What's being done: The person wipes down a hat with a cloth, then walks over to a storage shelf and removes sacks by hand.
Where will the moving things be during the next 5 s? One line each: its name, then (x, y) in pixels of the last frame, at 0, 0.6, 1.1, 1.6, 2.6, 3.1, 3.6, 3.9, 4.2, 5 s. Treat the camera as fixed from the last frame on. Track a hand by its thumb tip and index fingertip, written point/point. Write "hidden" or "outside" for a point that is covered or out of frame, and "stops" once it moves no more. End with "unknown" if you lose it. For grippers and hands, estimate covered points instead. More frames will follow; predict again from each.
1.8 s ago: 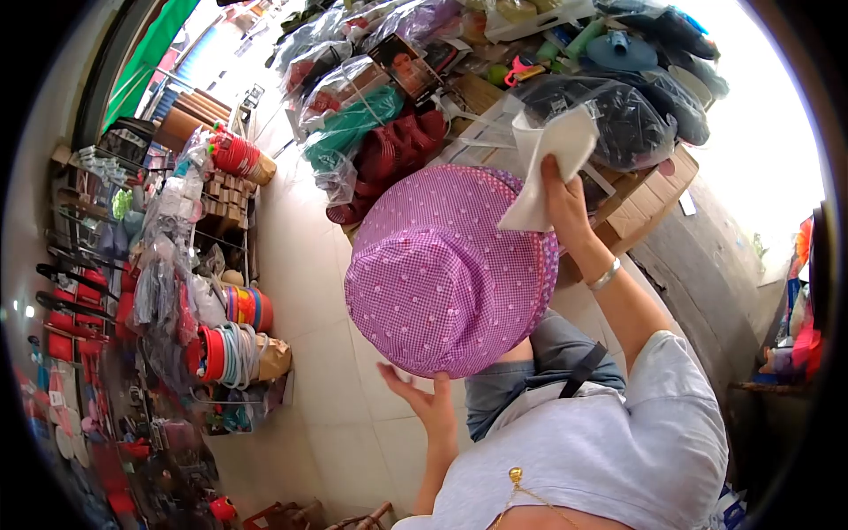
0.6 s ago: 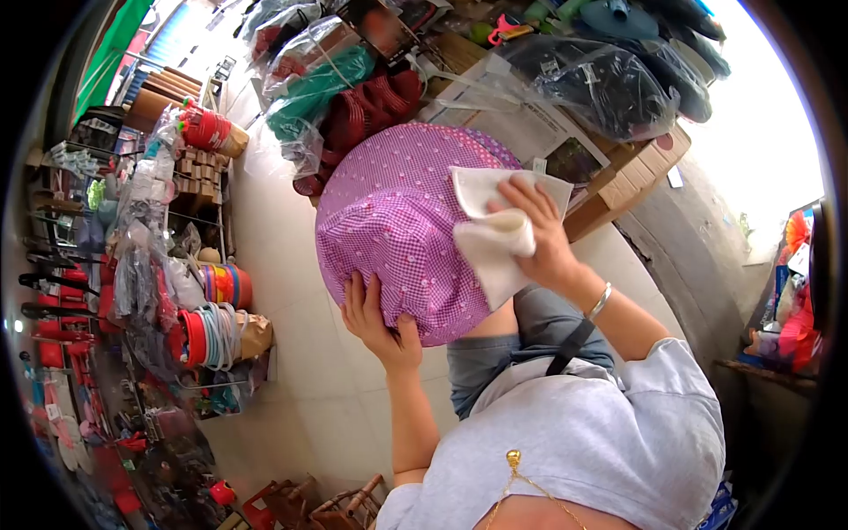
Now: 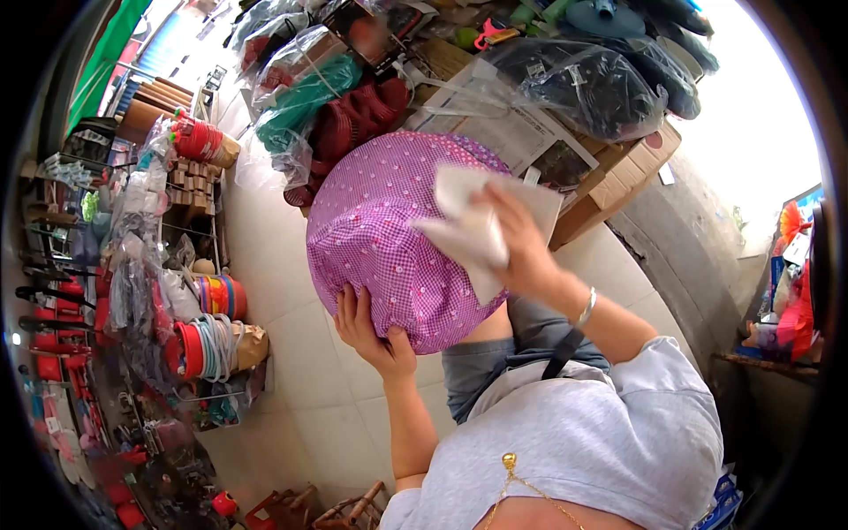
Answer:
purple checked sun hat: (409, 242) (408, 239) (404, 241) (391, 245) (374, 262) stops
white wiping cloth: (485, 223) (494, 229) (440, 171) (477, 219) (456, 252) (456, 282) (455, 286) (465, 200) (458, 256) (424, 302)
right hand: (483, 254)/(470, 213) (503, 254)/(488, 209) (453, 178)/(442, 150) (472, 227)/(462, 184) (472, 265)/(441, 244) (474, 280)/(445, 271) (474, 292)/(441, 282) (484, 231)/(460, 207) (477, 263)/(442, 247) (455, 297)/(409, 290)

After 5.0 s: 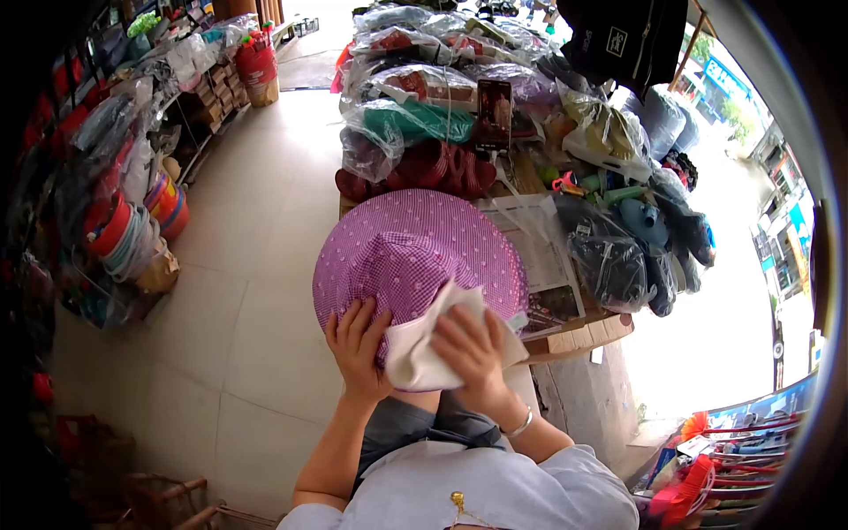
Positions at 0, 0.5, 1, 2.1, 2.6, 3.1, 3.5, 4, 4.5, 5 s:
white wiping cloth: (437, 344) (458, 326) (491, 313) (479, 322) (497, 307) (501, 290) (501, 278) (493, 292) (483, 328) (473, 349)
right hand: (458, 354)/(438, 328) (468, 346)/(459, 318) (480, 343)/(478, 317) (472, 350)/(471, 319) (482, 337)/(485, 310) (490, 324)/(493, 296) (497, 309)/(503, 282) (491, 321)/(495, 289) (483, 346)/(485, 318) (475, 365)/(480, 336)

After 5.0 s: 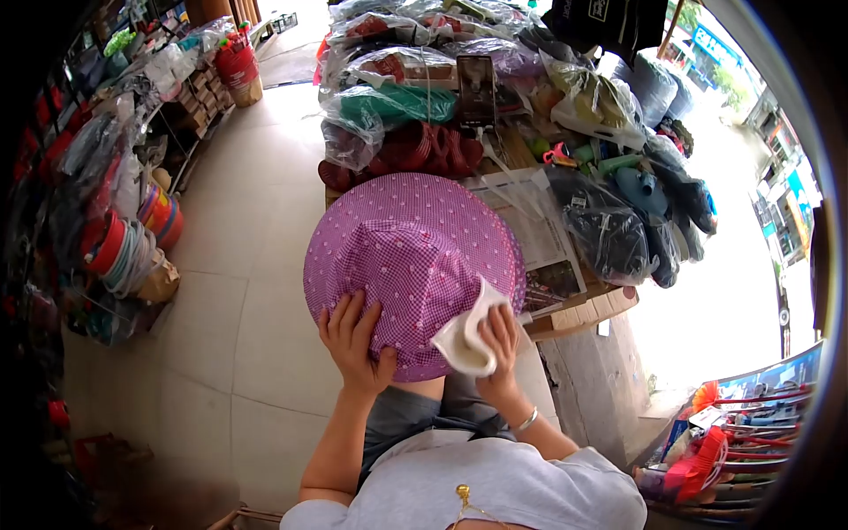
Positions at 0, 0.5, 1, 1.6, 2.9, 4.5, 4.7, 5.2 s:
white wiping cloth: (470, 334) (473, 345) (481, 320) (479, 325) (464, 350) (458, 308) (479, 264) (454, 312)
right hand: (474, 350)/(477, 320) (467, 362)/(470, 337) (475, 345)/(476, 317) (472, 349)/(474, 324) (467, 359)/(469, 335) (471, 337)/(455, 303) (488, 291)/(487, 258) (468, 335)/(457, 301)

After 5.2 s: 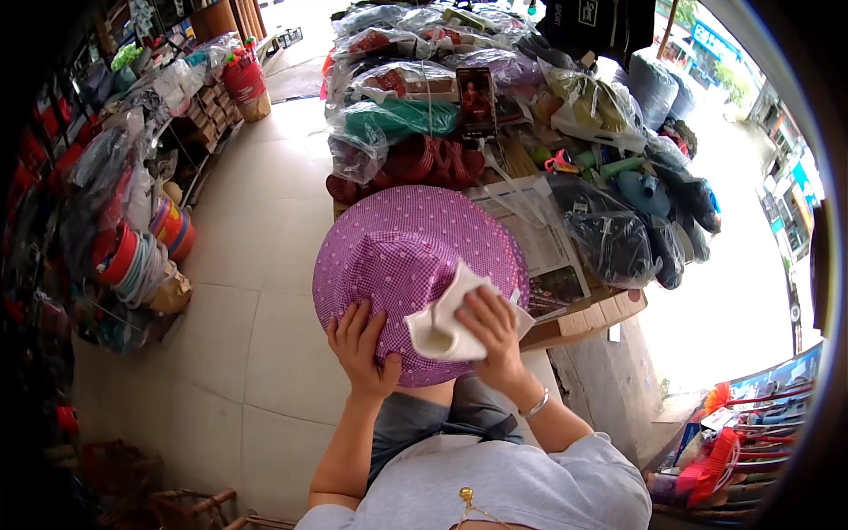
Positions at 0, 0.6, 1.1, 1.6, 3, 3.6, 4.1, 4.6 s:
purple checked sun hat: (417, 284) (418, 284) (418, 284) (418, 283) (416, 287) (433, 291) (458, 287) (470, 287)
white wiping cloth: (457, 318) (464, 302) (461, 309) (464, 314) (504, 249) (547, 246) (420, 304) (345, 317)
left hand: (398, 352)/(380, 311) (397, 351)/(380, 311) (398, 352)/(379, 311) (397, 353)/(379, 311) (394, 354)/(369, 311) (397, 350)/(360, 317) (423, 384)/(372, 324) (301, 349)/(274, 326)
right hand: (472, 340)/(460, 307) (479, 326)/(474, 293) (481, 329)/(472, 295) (479, 335)/(469, 301) (507, 278)/(508, 263) (543, 277)/(530, 275) (444, 352)/(427, 312) (456, 314)/(456, 274)

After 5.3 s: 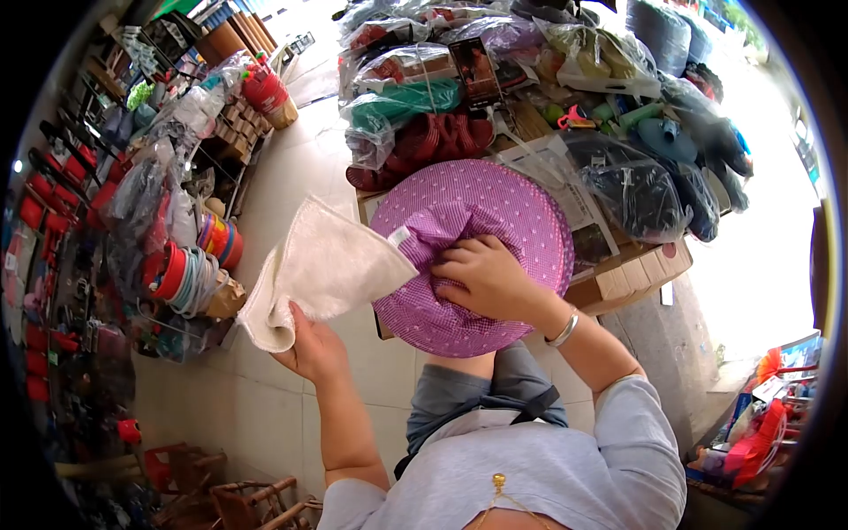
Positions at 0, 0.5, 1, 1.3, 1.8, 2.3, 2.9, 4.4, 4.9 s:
white wiping cloth: (329, 270) (300, 287) (376, 263) (454, 252) (428, 287) (367, 263) (399, 298) (452, 343) (368, 260)
left hand: (284, 305)/(251, 288) (262, 309)/(241, 287) (377, 310)/(363, 265) (444, 265)/(457, 230) (414, 296)/(419, 268) (373, 276)/(363, 256) (401, 308)/(382, 282) (448, 356)/(436, 345) (372, 277)/(364, 263)
right hand: (440, 287)/(441, 274) (439, 282)/(447, 272) (488, 275)/(473, 244) (500, 266)/(499, 259) (500, 263)/(505, 262) stops

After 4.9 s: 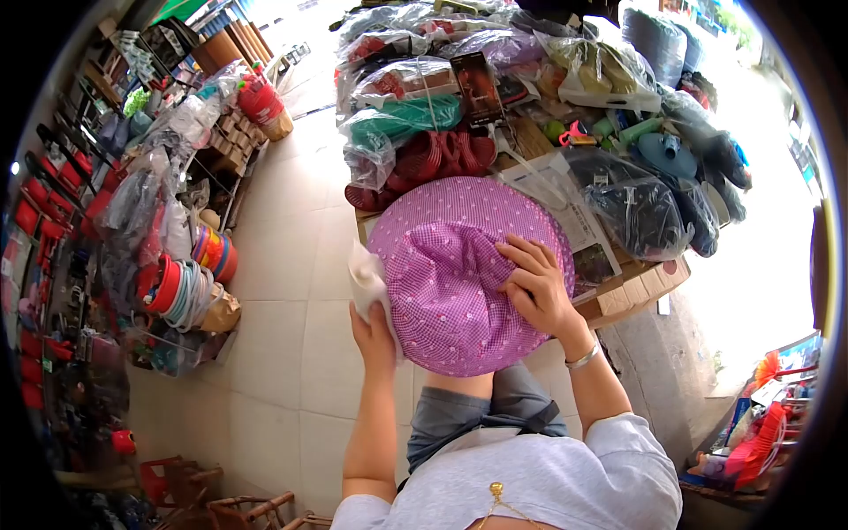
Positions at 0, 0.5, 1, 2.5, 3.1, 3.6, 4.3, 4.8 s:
purple checked sun hat: (468, 274) (464, 277) (468, 278) (472, 280) (480, 288) (468, 282) stops
white wiping cloth: (370, 285) (419, 348) (368, 277) (417, 220) (390, 249) (393, 338) (398, 351) (376, 321)
left hand: (374, 302)/(365, 287) (424, 363)/(398, 335) (374, 297)/(366, 283) (402, 250)/(401, 234) (387, 276)/(379, 265) (401, 348)/(382, 327) (413, 362)/(388, 341) (387, 337)/(374, 321)

